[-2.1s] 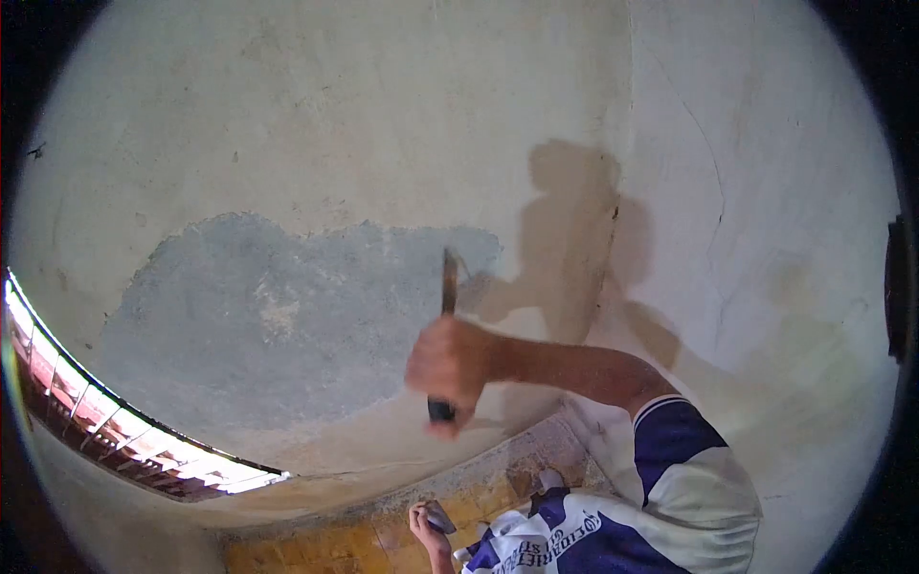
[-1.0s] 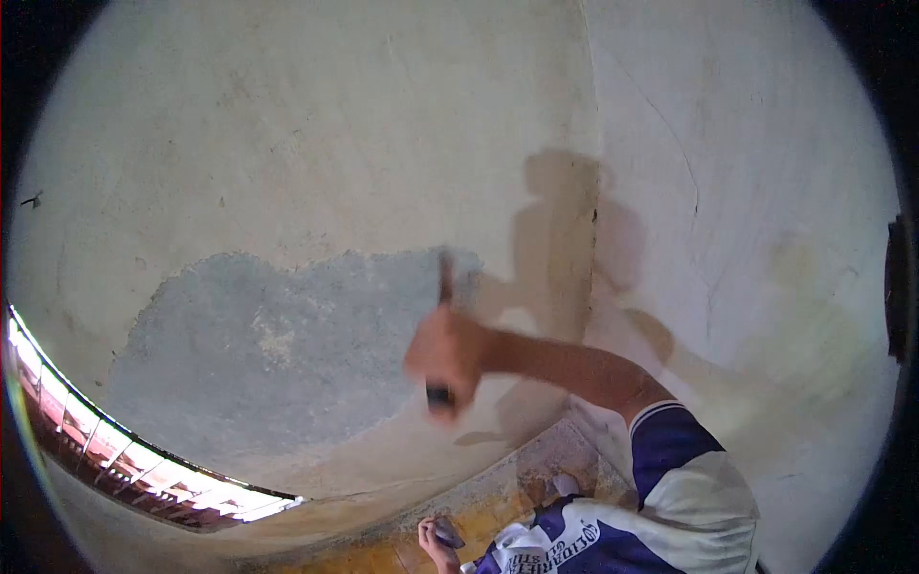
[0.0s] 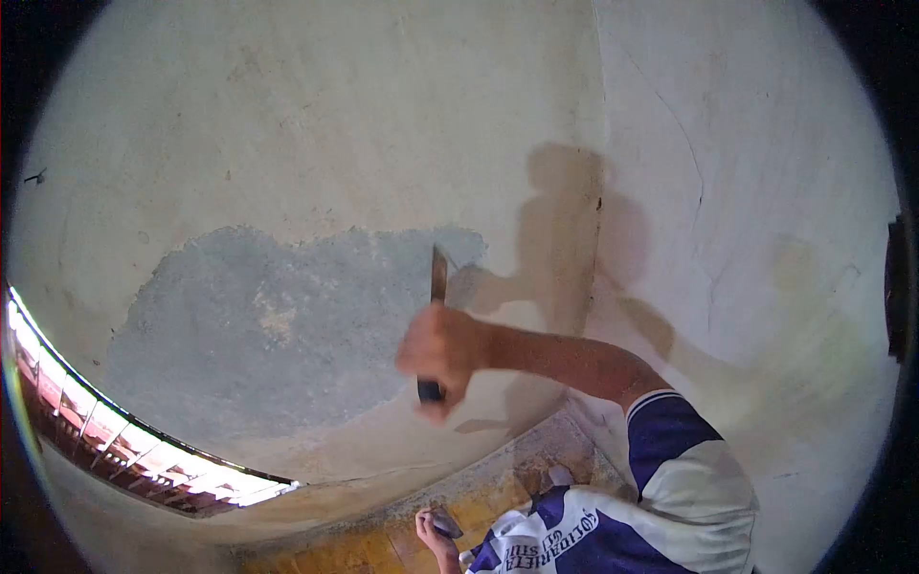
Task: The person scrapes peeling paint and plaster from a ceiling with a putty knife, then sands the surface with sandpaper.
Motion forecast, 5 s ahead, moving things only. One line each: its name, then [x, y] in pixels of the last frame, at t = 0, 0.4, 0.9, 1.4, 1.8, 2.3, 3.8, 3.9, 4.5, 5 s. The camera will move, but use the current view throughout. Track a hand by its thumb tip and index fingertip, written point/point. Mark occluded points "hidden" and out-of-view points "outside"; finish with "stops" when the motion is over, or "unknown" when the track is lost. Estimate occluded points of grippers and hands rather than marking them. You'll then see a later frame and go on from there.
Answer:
putty knife with black and yellow handle: [437, 316] [467, 273] [455, 290] [488, 350] [550, 394] [573, 385] [435, 363] [429, 306] [430, 284] [446, 338]
folded piece of sandpaper: [445, 524] [445, 525] [452, 515] [435, 484] [351, 407] [527, 305] [472, 483] [475, 482] stops
left hand: [428, 515]/[432, 513] [428, 518]/[430, 516] [445, 513]/[442, 512] [428, 485]/[421, 479] [352, 401]/[337, 387] [543, 325]/[557, 306] [474, 482]/[473, 479] [477, 486]/[475, 479] stops
right hand: [419, 410]/[435, 374] [430, 361]/[449, 329] [429, 390]/[443, 356] [466, 375]/[485, 342] [539, 408]/[546, 395] [570, 399]/[570, 385] [459, 449]/[454, 419] [437, 411]/[438, 379] [438, 384]/[442, 352] [476, 422]/[467, 388]

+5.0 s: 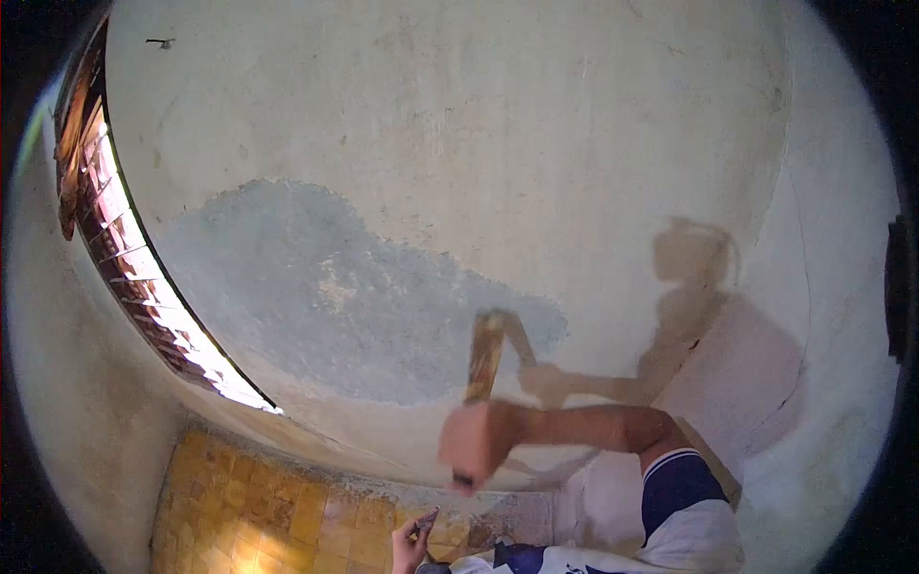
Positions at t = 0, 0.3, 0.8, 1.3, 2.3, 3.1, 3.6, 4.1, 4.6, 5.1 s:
putty knife with black and yellow handle: [477, 400] [491, 382] [481, 406] [478, 418] [449, 355] [403, 392] [357, 333] [320, 290] [293, 321] [264, 327]
folded piece of sandpaper: [427, 522] [423, 521] [427, 522] [427, 524] [398, 519] [361, 505] [329, 505] [316, 500] stops
left hand: [426, 526]/[428, 517] [423, 526]/[426, 517] [428, 527]/[430, 521] [431, 525]/[432, 515] [399, 525]/[401, 515] [360, 511]/[363, 502] [329, 506]/[336, 498] [316, 504]/[325, 495] stops
right hand: [452, 486]/[465, 455] [451, 463]/[473, 433] [455, 477]/[469, 454] [457, 502]/[469, 469] [403, 437]/[426, 406] [367, 455]/[385, 430] [317, 375]/[351, 361] [282, 352]/[316, 332] [262, 391]/[284, 365] [236, 393]/[260, 358]

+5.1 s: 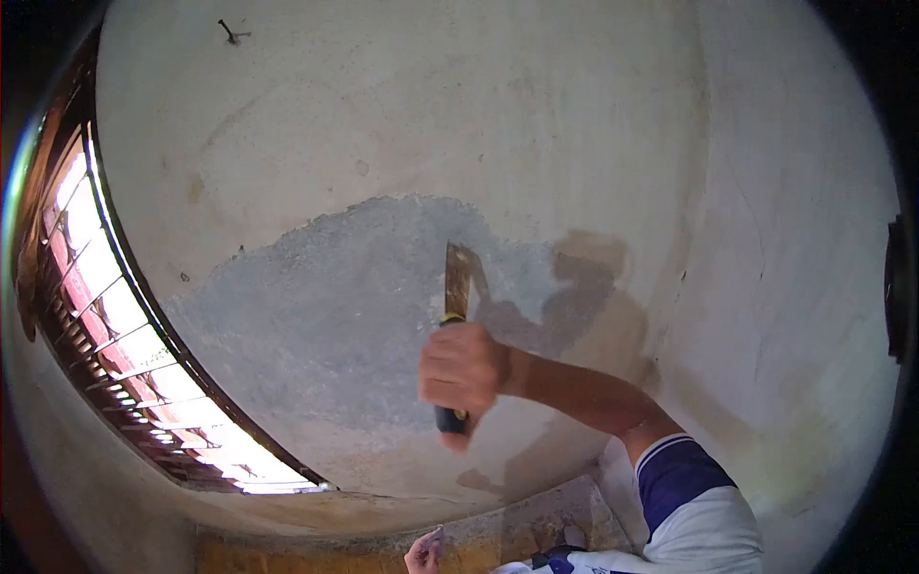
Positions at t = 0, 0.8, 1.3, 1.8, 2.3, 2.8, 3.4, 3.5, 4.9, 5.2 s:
putty knife with black and yellow handle: [452, 329] [428, 339] [457, 306] [478, 302] [539, 445] [624, 413] [593, 294] [604, 317] [584, 320] [582, 285]
folded piece of sandpaper: [434, 541] [435, 540] [439, 545] [439, 546] [434, 557] [462, 524] [480, 490] [481, 487] [416, 448] [406, 470]
left hand: [438, 542]/[438, 531] [439, 541]/[439, 531] [443, 546]/[442, 535] [444, 551]/[444, 540] [428, 552]/[422, 545] [460, 516]/[460, 513] [481, 483]/[478, 481] [481, 479]/[478, 477] [426, 448]/[429, 443] [414, 468]/[419, 463]
right hand: [431, 416]/[447, 366] [394, 442]/[422, 398] [422, 401]/[441, 357] [438, 385]/[462, 343] [528, 456]/[534, 441] [611, 448]/[625, 440] [590, 321]/[599, 299] [603, 346]/[611, 324] [581, 340]/[588, 334] [578, 303]/[585, 298]

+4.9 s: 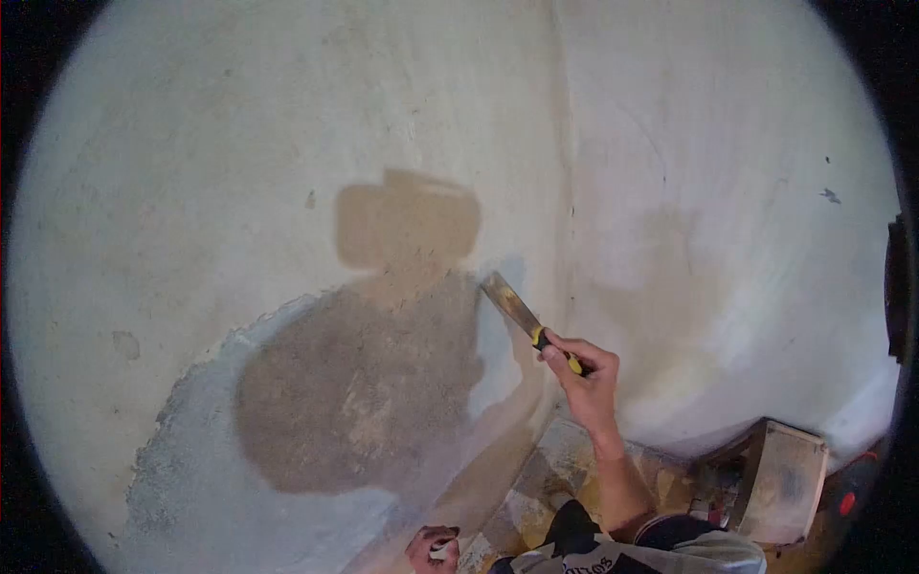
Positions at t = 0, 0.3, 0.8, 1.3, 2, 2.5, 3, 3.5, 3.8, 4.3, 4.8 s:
putty knife with black and yellow handle: [536, 330] [518, 295] [533, 327] [537, 374] [574, 355] [555, 357] [529, 367] [467, 463] [541, 455] [566, 460] [583, 388]
folded piece of sandpaper: [444, 545] [437, 553] [416, 555] [429, 538] [430, 514] [454, 507] [465, 502] [446, 528] [444, 547] [446, 562] [478, 547]
left hand: [453, 539]/[449, 532] [441, 545]/[442, 538] [430, 553]/[425, 547] [442, 534]/[435, 534] [436, 517]/[425, 517] [454, 511]/[438, 513] [470, 502]/[454, 507] [452, 518]/[442, 521] [452, 545]/[440, 541] [454, 561]/[439, 557] [480, 550]/[468, 547]
right hand: [547, 355]/[548, 341] [527, 320]/[527, 306] [551, 350]/[547, 336] [552, 406]/[550, 382] [596, 379]/[587, 364] [585, 387]/[616, 345] [578, 477]/[554, 459] [485, 530]/[474, 509] [524, 517]/[510, 449] [584, 467]/[614, 449] [611, 413]/[599, 383]

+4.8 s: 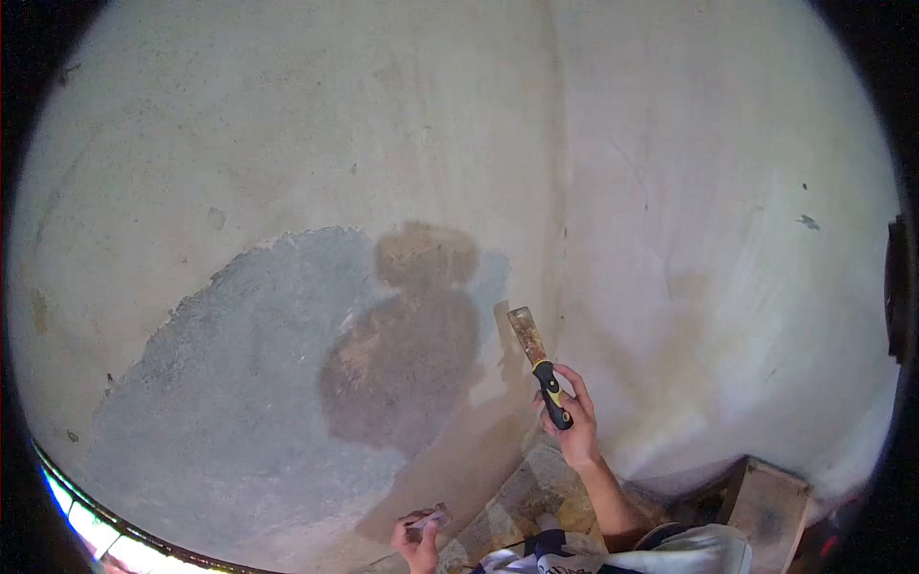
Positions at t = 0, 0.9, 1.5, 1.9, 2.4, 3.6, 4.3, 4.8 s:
putty knife with black and yellow handle: [541, 366] [523, 292] [550, 327] [469, 367] [412, 370] [490, 341] [500, 355] [526, 341]
folded piece of sandpaper: [428, 519] [509, 506] [495, 522] [492, 523] [469, 541] [495, 522] [464, 527] [476, 523]
left hand: [430, 522]/[419, 518] [519, 504]/[507, 506] [497, 521]/[488, 524] [502, 520]/[494, 524] [479, 534]/[466, 538] [498, 522]/[487, 524] [470, 528]/[460, 528] [477, 524]/[469, 524]
right hand: [565, 392]/[558, 366] [551, 302]/[539, 307] [576, 352]/[573, 338] [489, 444]/[487, 431] [427, 469]/[427, 429] [510, 394]/[502, 361] [550, 434]/[531, 405] [565, 405]/[555, 383]

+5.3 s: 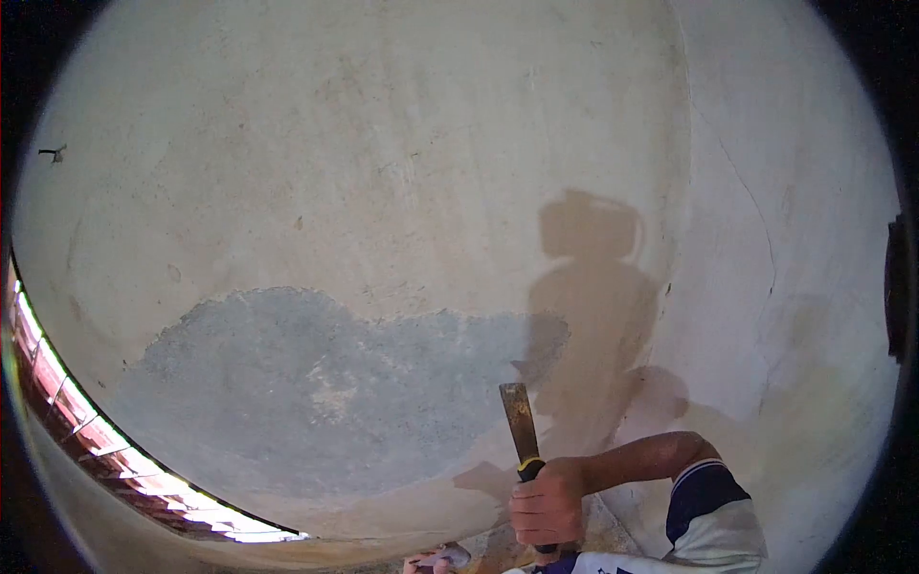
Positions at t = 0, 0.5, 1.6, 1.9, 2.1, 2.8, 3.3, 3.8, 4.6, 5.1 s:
putty knife with black and yellow handle: [530, 465] [539, 400] [594, 555] [617, 536] [628, 543] [582, 563] outside [427, 500] [496, 468] [504, 531]
folded piece of sandpaper: [448, 555] [458, 549] [385, 317] [570, 376] [562, 382] [472, 558] outside outside outside [449, 570]
left hand: [442, 562]/[420, 552] [452, 552]/[443, 550] [388, 344]/[384, 312] [567, 397]/[581, 382] [558, 413]/[574, 397] [475, 559]/[485, 550] outside outside outside [446, 570]/[444, 564]
right hand: [529, 558]/[530, 523] [540, 506]/[541, 471] [582, 550]/[578, 545] [602, 532]/[606, 537] [612, 541]/[617, 548] [567, 572]/[576, 564] outside [401, 556]/[421, 543] [490, 558]/[493, 522] outside/[501, 559]

